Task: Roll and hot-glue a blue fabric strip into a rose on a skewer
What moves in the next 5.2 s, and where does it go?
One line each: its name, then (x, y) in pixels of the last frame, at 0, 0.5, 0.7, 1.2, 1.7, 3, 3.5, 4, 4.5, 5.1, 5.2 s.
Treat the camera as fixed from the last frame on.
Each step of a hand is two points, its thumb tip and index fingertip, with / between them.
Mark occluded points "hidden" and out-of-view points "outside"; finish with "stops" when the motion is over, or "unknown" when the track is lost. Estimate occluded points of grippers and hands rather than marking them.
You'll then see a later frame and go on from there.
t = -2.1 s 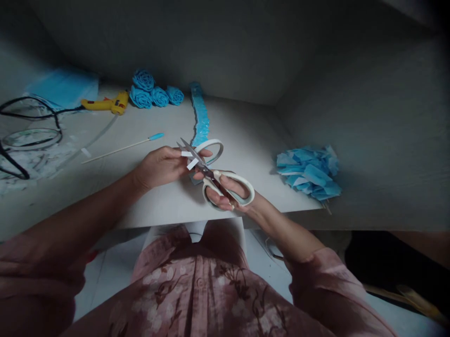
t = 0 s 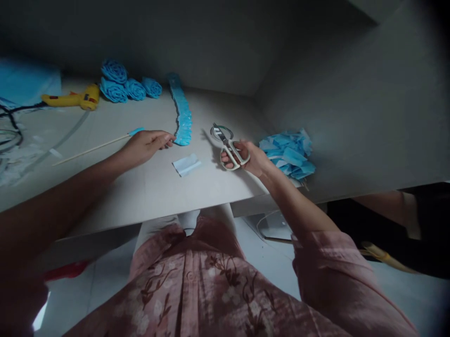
small blue-and-white fabric piece: (186, 165) (186, 165) (186, 165) (186, 165) (186, 165) (164, 133) (163, 136) (168, 138) (166, 133) (166, 135) (167, 138)
left hand: (170, 137)/(175, 142) (167, 143)/(170, 149) (167, 142)/(169, 149) (167, 145)/(171, 151) (176, 147)/(178, 137) (166, 131)/(173, 141) (172, 143)/(171, 139) (169, 146)/(166, 125) (174, 142)/(168, 150) stops
right hand: (235, 136)/(226, 147) (236, 143)/(235, 148) (230, 143)/(229, 135) (217, 141)/(209, 139) (185, 155)/(183, 158) (173, 139)/(180, 144) (173, 138)/(175, 130) (171, 147)/(169, 127) (170, 147)/(170, 125) (177, 149)/(170, 145) (175, 149)/(173, 151)

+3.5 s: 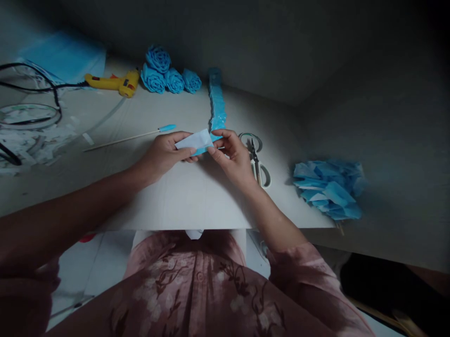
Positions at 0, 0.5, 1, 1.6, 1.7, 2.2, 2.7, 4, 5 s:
small blue-and-white fabric piece: (196, 142) (200, 145) (200, 140) (199, 143) (199, 146) (198, 144) (201, 144) (202, 157) (203, 159)
left hand: (202, 150)/(200, 142) (197, 152)/(199, 127) (204, 150)/(195, 155) (202, 150)/(194, 154) (202, 152)/(194, 156) (201, 153)/(193, 161) (204, 158)/(194, 161) (203, 153)/(193, 165) (200, 154)/(194, 164)
right hand: (205, 146)/(208, 135) (200, 155)/(202, 129) (199, 154)/(203, 128) (205, 156)/(199, 151) (204, 156)/(200, 157) (201, 152)/(205, 154) (202, 151)/(203, 131) (201, 151)/(199, 146) (210, 152)/(196, 151)

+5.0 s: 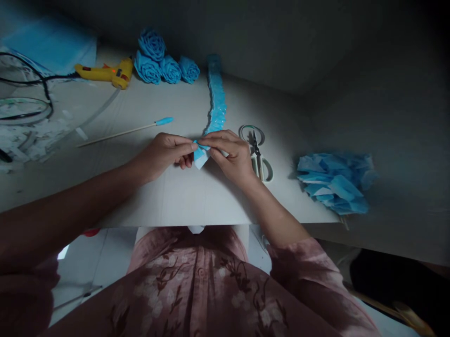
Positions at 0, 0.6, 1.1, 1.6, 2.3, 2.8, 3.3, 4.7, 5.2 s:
small blue-and-white fabric piece: (201, 154) (198, 153) (200, 148) (204, 146) (205, 152) (198, 137) (199, 137) (205, 139) (197, 134)
left hand: (200, 148)/(193, 159) (200, 148)/(192, 155) (199, 145)/(193, 150) (201, 147)/(194, 156) (205, 152)/(195, 161) (196, 135)/(189, 147) (199, 138)/(193, 149) (199, 141)/(194, 150) (200, 136)/(187, 147)
right hand: (210, 146)/(194, 145) (209, 146)/(190, 144) (197, 146)/(195, 128) (200, 147)/(199, 122) (205, 136)/(201, 125) (197, 144)/(203, 142) (201, 142)/(205, 147) (203, 139)/(205, 116) (203, 145)/(201, 126)

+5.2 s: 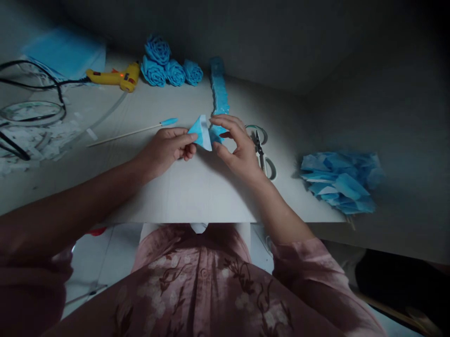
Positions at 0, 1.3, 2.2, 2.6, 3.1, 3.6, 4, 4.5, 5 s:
small blue-and-white fabric piece: (201, 133) (201, 136) (200, 141) (204, 152) (203, 148) (202, 148) (201, 145) stops
left hand: (204, 136)/(192, 147) (204, 142)/(194, 152) (203, 148)/(196, 153) (204, 158)/(196, 161) (206, 152)/(196, 158) (206, 149)/(195, 154) (203, 147)/(197, 154) stops
right hand: (207, 144)/(205, 126) (201, 139)/(209, 140) (200, 141)/(205, 145) (198, 144)/(204, 145) (211, 144)/(199, 144) (211, 143)/(197, 142) (211, 128)/(209, 148) (202, 143)/(211, 149) (209, 133)/(213, 144)

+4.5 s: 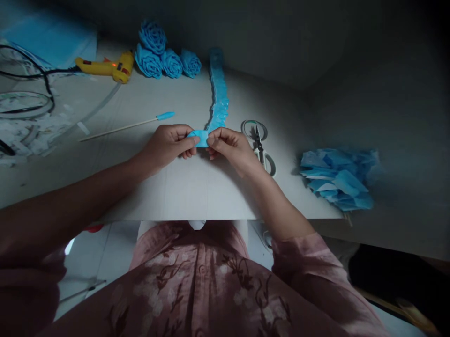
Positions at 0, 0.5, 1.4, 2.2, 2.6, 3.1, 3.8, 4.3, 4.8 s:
right hand: (200, 138)/(209, 144) (207, 127)/(212, 139) (198, 135)/(211, 142) (200, 139)/(200, 129) (201, 136)/(203, 140) (199, 137)/(207, 144) (203, 130)/(205, 141) (206, 132)/(206, 145) (201, 135)/(210, 145)

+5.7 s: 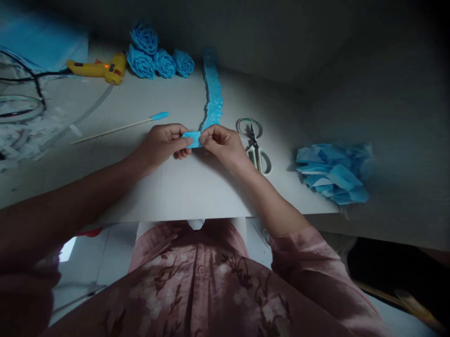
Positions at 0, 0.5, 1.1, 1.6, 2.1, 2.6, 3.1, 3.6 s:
small blue-and-white fabric piece: (192, 139) (188, 136) (188, 135) (189, 136) (198, 149) (197, 150) (194, 145) (197, 149)
small white tape piece: hidden hidden (254, 134) (257, 134) (209, 145) (199, 146) (199, 148) (199, 151)
left hand: (192, 142)/(188, 145) (191, 138)/(185, 140) (190, 136)/(185, 140) (194, 140)/(186, 142) (202, 153)/(191, 155) (201, 154)/(190, 156) (203, 147)/(190, 151) (201, 152)/(193, 153)
right hand: (190, 136)/(201, 143) (264, 115)/(261, 116) (256, 136)/(252, 135) (260, 131)/(255, 131) (216, 147)/(207, 148) (205, 145)/(197, 150) (201, 152)/(197, 156) (198, 146)/(193, 129)

